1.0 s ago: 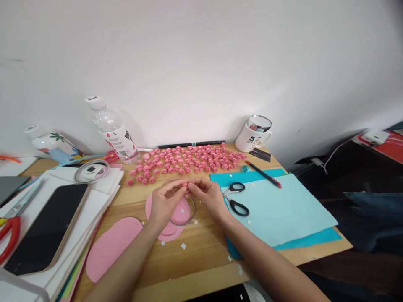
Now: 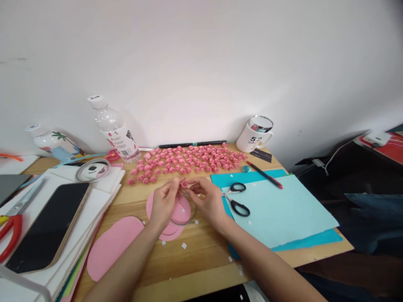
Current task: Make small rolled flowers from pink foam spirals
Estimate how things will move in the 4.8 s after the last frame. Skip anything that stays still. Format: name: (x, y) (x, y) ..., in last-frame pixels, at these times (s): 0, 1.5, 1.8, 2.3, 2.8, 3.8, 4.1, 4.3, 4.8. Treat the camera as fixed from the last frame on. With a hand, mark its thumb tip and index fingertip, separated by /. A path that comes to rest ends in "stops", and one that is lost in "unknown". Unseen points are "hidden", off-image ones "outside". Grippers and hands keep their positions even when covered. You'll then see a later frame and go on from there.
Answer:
thin tape roll ring: (183, 209) (183, 209) (181, 208) (199, 190) (196, 195) stops
pink foam spiral: (174, 218) (174, 218) (174, 218) (174, 218) (172, 213) (185, 179) (190, 182) (191, 181) (185, 191)
left hand: (179, 180)/(187, 182) (133, 179)/(131, 174) (151, 177)/(153, 173) (171, 182)/(173, 176) (152, 177)/(151, 169) (177, 179)/(177, 180) (184, 184)/(179, 174) (186, 187)/(181, 174) (182, 185)/(186, 187)
right hand: (189, 190)/(187, 185) (169, 181)/(166, 179) (189, 199)/(187, 193) (206, 180)/(200, 179) (178, 214)/(178, 207) (194, 190)/(190, 170) (198, 189)/(195, 179) (198, 189)/(195, 179) (197, 186)/(194, 187)

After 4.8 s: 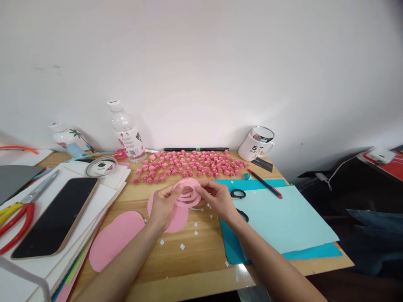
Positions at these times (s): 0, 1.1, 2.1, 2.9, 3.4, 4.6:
pink foam spiral: (187, 193) (184, 202) (184, 202) (187, 201) (189, 203) (187, 210)
black-handled scissors: (237, 202) (240, 204) (213, 221) (244, 212) (244, 205) (244, 205)
left hand: (184, 186)/(188, 188) (188, 192)/(191, 190) (188, 191)/(192, 197) (192, 194)/(191, 198) (186, 188)/(193, 190) (187, 190)/(186, 193)
right hand: (198, 188)/(196, 189) (248, 208)/(235, 195) (212, 223)/(202, 204) (247, 214)/(236, 199) (197, 186)/(194, 187) (191, 190)/(188, 192)

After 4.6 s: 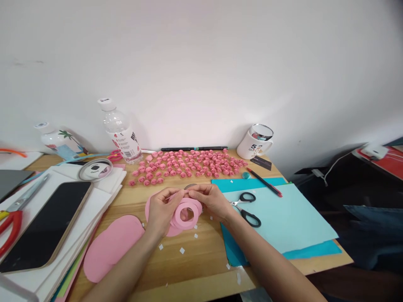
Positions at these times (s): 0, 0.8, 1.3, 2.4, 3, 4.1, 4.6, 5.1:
pink foam spiral: (186, 212) (186, 213) (187, 214) (188, 216) (189, 218) (193, 232) stops
right hand: (190, 193)/(187, 194) (190, 192)/(187, 196) (191, 193)/(189, 189) (191, 196)/(195, 189) (192, 200)/(195, 199) (193, 194)/(195, 193) stops

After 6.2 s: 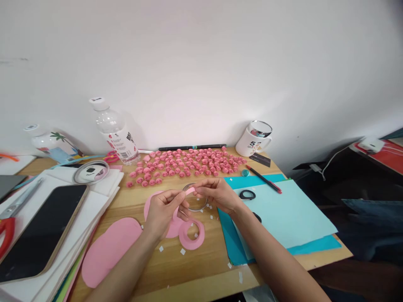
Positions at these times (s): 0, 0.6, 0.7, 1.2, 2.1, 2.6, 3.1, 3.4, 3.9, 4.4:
pink foam spiral: (191, 231) (193, 224) (194, 224) (193, 224) (193, 223) (193, 221) (193, 221) (192, 220) (189, 208) (188, 210)
right hand: (197, 190)/(195, 187) (199, 189)/(197, 185) (199, 189)/(197, 185) (200, 187)/(200, 185) (203, 186)/(200, 181) (202, 186)/(201, 183) (202, 186)/(201, 184) (202, 188)/(201, 183) (202, 187)/(200, 182) (204, 184)/(200, 180)

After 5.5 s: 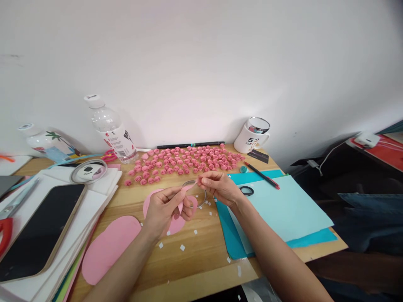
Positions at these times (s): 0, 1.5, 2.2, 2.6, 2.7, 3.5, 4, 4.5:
pink foam spiral: (188, 203) (188, 197) (190, 197) (193, 198) (195, 199) (196, 200) (193, 200) (191, 198)

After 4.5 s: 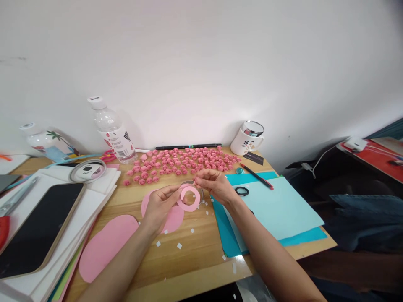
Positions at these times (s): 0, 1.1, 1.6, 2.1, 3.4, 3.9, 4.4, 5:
right hand: (198, 182)/(198, 178) (196, 183)/(194, 180) (197, 184)/(197, 181) (195, 186)/(197, 183) (193, 186)/(193, 183) (193, 185)/(190, 181) (192, 187)/(193, 182) (191, 189)/(193, 184)

